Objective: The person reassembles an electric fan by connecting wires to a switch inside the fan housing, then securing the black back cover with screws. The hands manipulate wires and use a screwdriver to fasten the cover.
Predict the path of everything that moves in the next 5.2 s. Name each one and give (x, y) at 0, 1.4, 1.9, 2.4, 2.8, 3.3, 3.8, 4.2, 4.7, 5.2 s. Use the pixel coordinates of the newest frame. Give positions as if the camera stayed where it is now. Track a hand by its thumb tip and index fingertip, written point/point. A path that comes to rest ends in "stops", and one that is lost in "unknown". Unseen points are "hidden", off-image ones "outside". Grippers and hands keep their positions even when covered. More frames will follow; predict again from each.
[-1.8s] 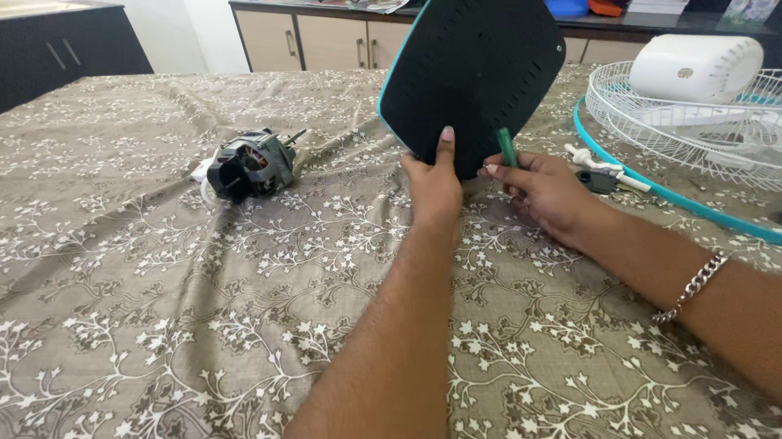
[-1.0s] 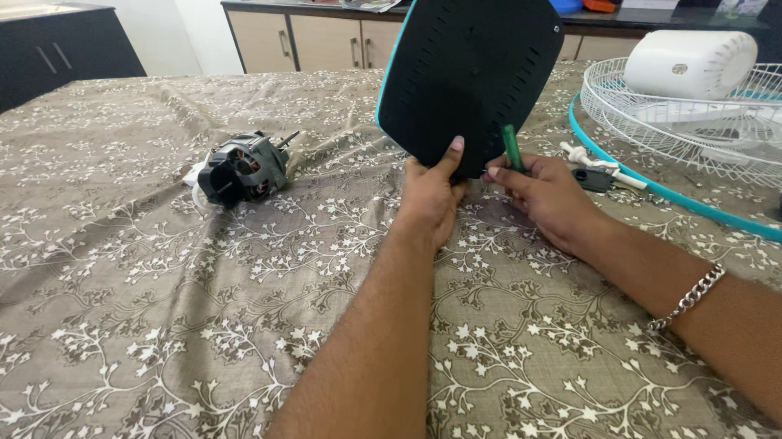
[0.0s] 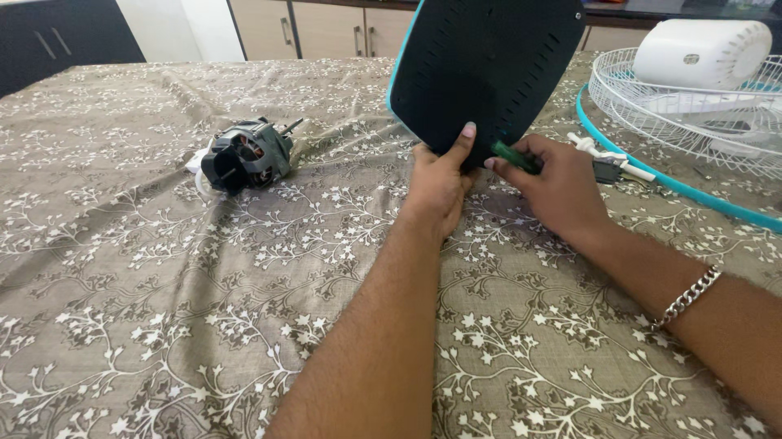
green-handled screwdriver: (519, 160) (537, 145) (529, 150) (529, 152) (524, 156) (527, 148) (516, 152) (514, 155) (511, 156) (522, 162)
left hand: (469, 128)/(451, 132) (465, 134)/(429, 127) stops
right hand: (497, 168)/(511, 163) (527, 149)/(537, 141) (516, 156)/(531, 146) (515, 158)/(530, 149) (506, 167)/(521, 153) (518, 153)/(537, 126) (503, 163)/(504, 135) (512, 162)/(507, 124) (513, 167)/(507, 130) (510, 171)/(516, 153)

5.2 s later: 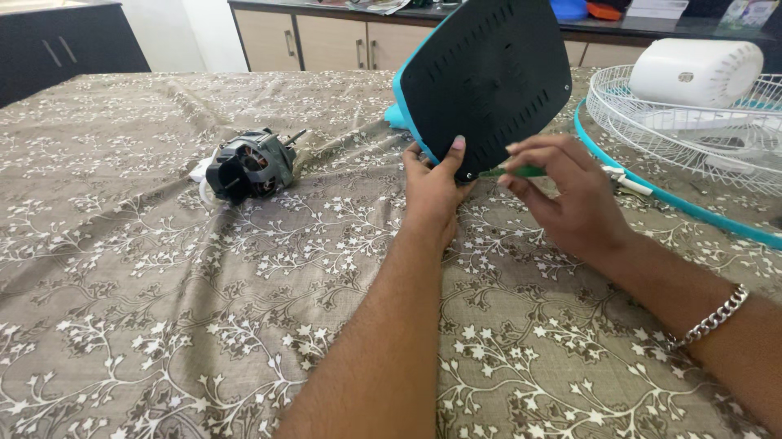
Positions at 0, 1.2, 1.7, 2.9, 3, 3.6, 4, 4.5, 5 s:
teal fan base with black cover: (483, 85) (496, 88) (500, 91) (492, 94) (487, 92) (499, 94) (522, 98) (537, 117) (528, 117)
green-handled screwdriver: (519, 172) (531, 164) (523, 175) (505, 194) (502, 193) (513, 197) (505, 182) (617, 181) (600, 194)
small silver screw: (469, 176) (473, 177) (472, 179) hidden hidden (470, 181) (480, 185) (472, 188) (471, 191)
left hand: (458, 139)/(430, 137) (465, 138)/(439, 135) (469, 140)/(441, 136) (467, 146)/(433, 135) (467, 144)/(432, 135) (477, 144)/(443, 134) (487, 144)/(454, 132) (477, 150)/(458, 135) (480, 146)/(448, 138)
right hand: (508, 181)/(513, 163) (505, 186)/(499, 167) (499, 186)/(526, 167) (510, 185)/(519, 201) (506, 192)/(516, 199) (492, 199)/(512, 190) (505, 186)/(516, 203) (586, 224)/(599, 212) (585, 216)/(588, 207)

